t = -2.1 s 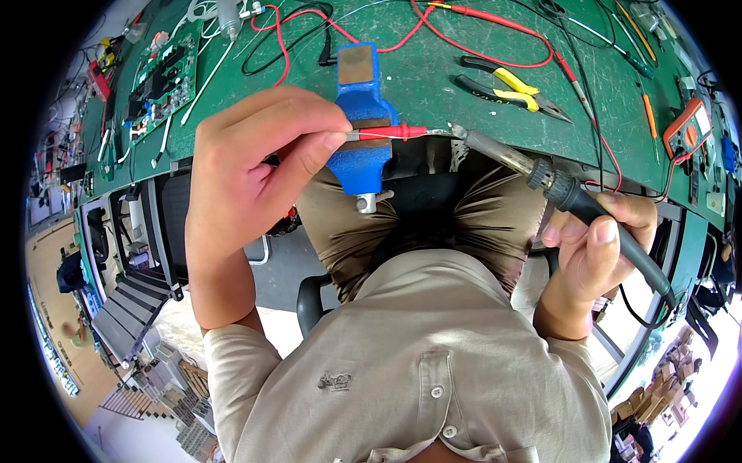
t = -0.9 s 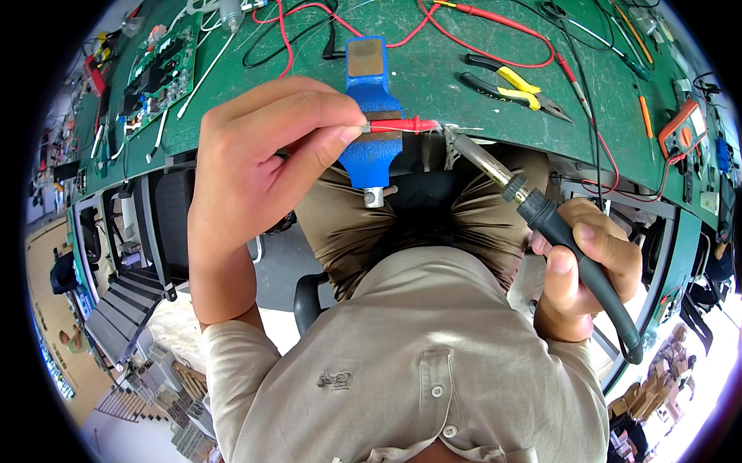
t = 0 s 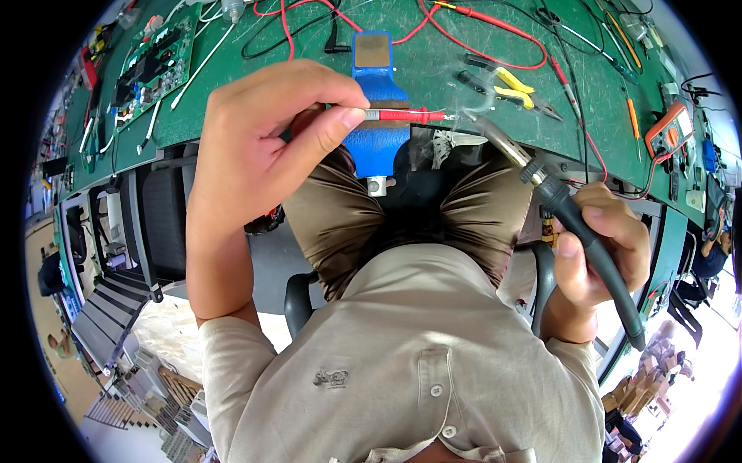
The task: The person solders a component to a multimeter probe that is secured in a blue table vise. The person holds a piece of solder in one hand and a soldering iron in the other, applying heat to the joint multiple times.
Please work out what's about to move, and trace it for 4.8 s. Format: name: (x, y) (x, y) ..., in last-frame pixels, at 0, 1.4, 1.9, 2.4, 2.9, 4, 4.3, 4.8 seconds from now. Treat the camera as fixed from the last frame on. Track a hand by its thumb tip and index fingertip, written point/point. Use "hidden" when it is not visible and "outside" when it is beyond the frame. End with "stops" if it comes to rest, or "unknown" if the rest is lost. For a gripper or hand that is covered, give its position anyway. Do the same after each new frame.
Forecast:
soldering iron with dark handle: (553, 194) (533, 209) (573, 202) (603, 176) (563, 184) (558, 188) stops
thin silver solder wire: (392, 111) hidden (403, 117) (410, 119) (414, 120) stops
right hand: (560, 233)/(593, 210) (531, 241)/(563, 235) (579, 245)/(609, 229) (644, 207)/(632, 187) (602, 213)/(602, 192) (595, 222)/(598, 200) (590, 227)/(599, 204) (585, 225)/(597, 205)

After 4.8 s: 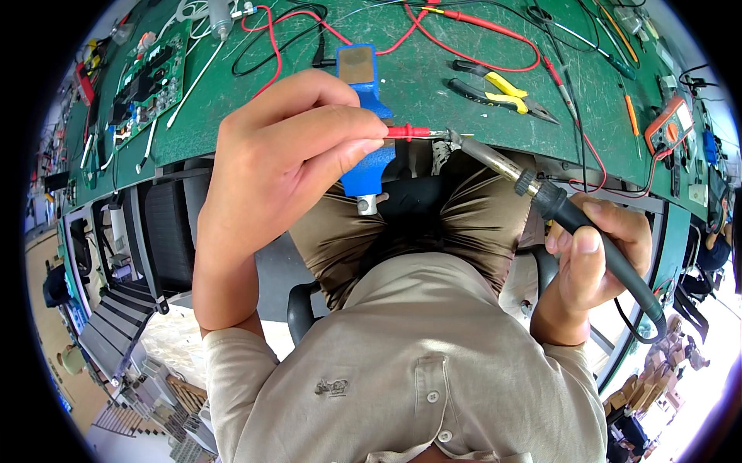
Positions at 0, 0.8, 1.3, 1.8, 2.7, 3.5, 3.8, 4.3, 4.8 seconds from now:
soldering iron with dark handle: (550, 200) (546, 207) (537, 204) (539, 205) (595, 180) (586, 175) (583, 180) (588, 147) (572, 182)
thin silver solder wire: (401, 138) (350, 96) (356, 102) (359, 105) (360, 105) (361, 105) (360, 127) (371, 129) (369, 124)
left hand: (362, 140)/(372, 126) (309, 113)/(303, 94) (316, 117)/(309, 97) (305, 116)/(306, 97) (307, 112)/(311, 95) (302, 113)/(301, 96) (311, 117)/(308, 111) (325, 126)/(322, 120) (312, 127)/(317, 115)
right hand: (579, 237)/(593, 213) (555, 245)/(584, 220) (546, 240)/(576, 218) (549, 240)/(579, 217) (626, 218)/(626, 184) (630, 192)/(610, 175) (620, 201)/(613, 172) (636, 169)/(622, 137) (610, 216)/(607, 190)

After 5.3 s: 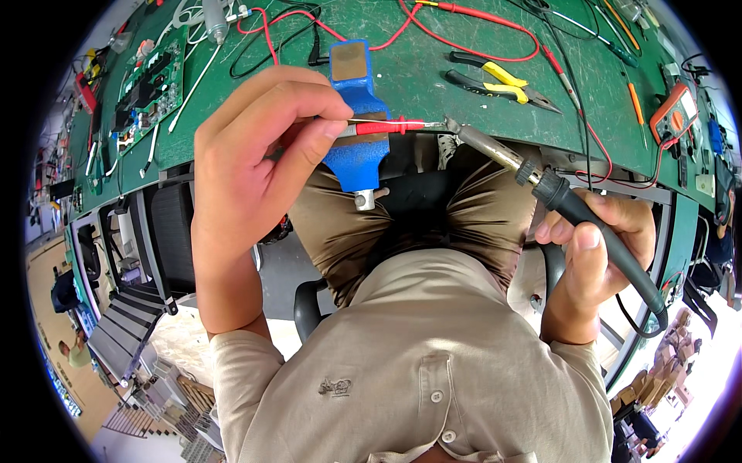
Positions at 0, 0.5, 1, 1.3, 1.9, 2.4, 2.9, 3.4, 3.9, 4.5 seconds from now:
soldering iron with dark handle: (552, 191) (549, 190) (549, 190) (548, 190) (546, 191) (572, 186) (577, 183) (558, 191) (562, 191) (540, 189)
thin silver solder wire: (381, 122) (385, 123) (386, 123) (389, 124) (374, 119) (374, 119) (369, 111) (370, 119) stops
left hand: (330, 118)/(335, 108) (331, 121)/(335, 111) (334, 119)/(339, 110) (337, 121)/(342, 111) (317, 123)/(321, 107) (315, 124)/(322, 110) (315, 118)/(318, 106) (310, 119)/(316, 109) (310, 113)/(323, 103) (311, 112)/(318, 106)
right hand: (582, 231)/(596, 203) (577, 231)/(593, 204) (577, 228)/(591, 205) (577, 230)/(592, 206) (573, 232)/(592, 206) (610, 232)/(615, 199) (617, 223)/(619, 196) (592, 234)/(601, 205) (596, 232)/(604, 204) (566, 229)/(584, 202)

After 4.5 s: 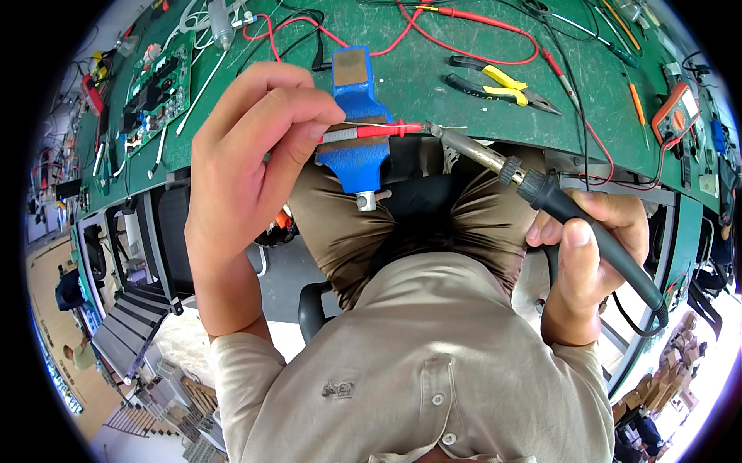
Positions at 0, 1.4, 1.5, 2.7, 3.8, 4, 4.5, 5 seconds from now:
soldering iron with dark handle: (538, 189) (626, 161) (626, 161) (607, 177) (528, 198) (528, 198) (526, 198) (520, 208)
thin silver solder wire: (373, 124) (349, 139) (349, 138) (357, 140) (380, 136) stops
left hand: (314, 115)/(320, 110) (308, 131)/(301, 121) (309, 131)/(302, 120) (316, 135)/(315, 121) (345, 131)/(343, 117) (343, 131)/(341, 117) (333, 127)/(331, 120) (336, 130)/(340, 119)
right hand: (564, 228)/(582, 201) (658, 201)/(653, 175) (658, 201)/(653, 175) (642, 216)/(639, 191) (552, 239)/(574, 209) (553, 239)/(575, 210) (549, 240)/(573, 208) (535, 254)/(563, 222)

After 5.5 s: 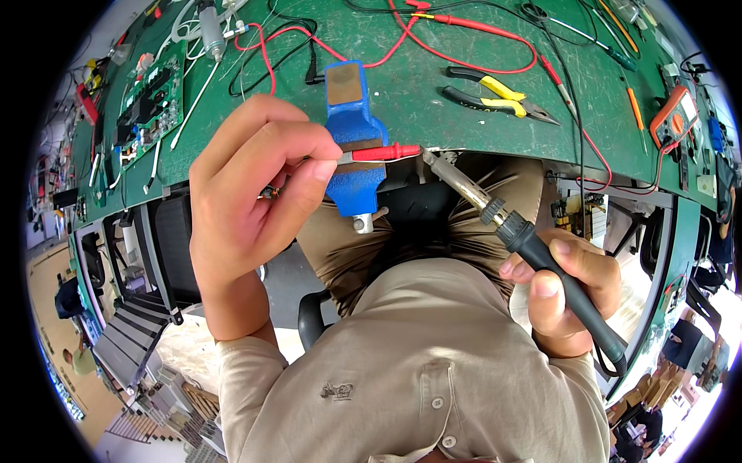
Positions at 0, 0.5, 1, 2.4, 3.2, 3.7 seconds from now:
soldering iron with dark handle: (515, 233) (515, 231) (514, 232) (595, 223) (613, 213) (612, 211)
thin silver solder wire: (370, 161) (374, 160) (375, 159) (376, 162) (287, 50) (300, 66)
left hand: (325, 154)/(325, 146) (329, 155)/(330, 144) (331, 157)/(332, 148) (332, 158)/(329, 149) (257, 103)/(260, 90) (254, 104)/(258, 92)
right hand: (524, 280)/(557, 248) (526, 279)/(556, 248) (525, 278)/(557, 248) (618, 270)/(626, 237) (637, 260)/(640, 233) (637, 256)/(638, 231)

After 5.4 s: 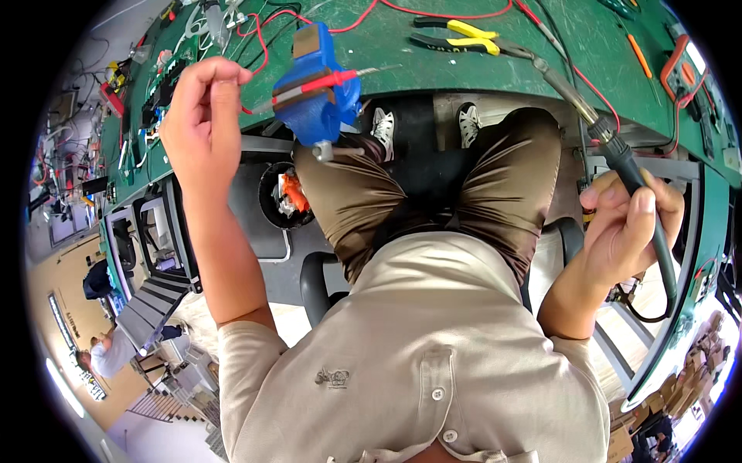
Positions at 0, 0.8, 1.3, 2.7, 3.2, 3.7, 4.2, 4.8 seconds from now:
soldering iron with dark handle: (616, 153) (627, 196) (628, 187) (555, 143) (510, 145) (498, 146) (476, 142) (474, 145)
thin silver solder wire: (269, 60) (284, 56) (279, 65) (305, 85) (311, 101) (321, 93) stops
left hand: (228, 79)/(238, 71) (270, 112)/(269, 97) (270, 111)/(271, 97) (270, 102)/(261, 95) (277, 108)/(269, 102) (289, 101)/(282, 96) stops
right hand: (648, 203)/(646, 177) (651, 238)/(649, 215) (653, 230)/(649, 208) (603, 194)/(610, 151) (547, 190)/(572, 149) (527, 192)/(560, 149) (500, 190)/(533, 149) (494, 195)/(530, 151)

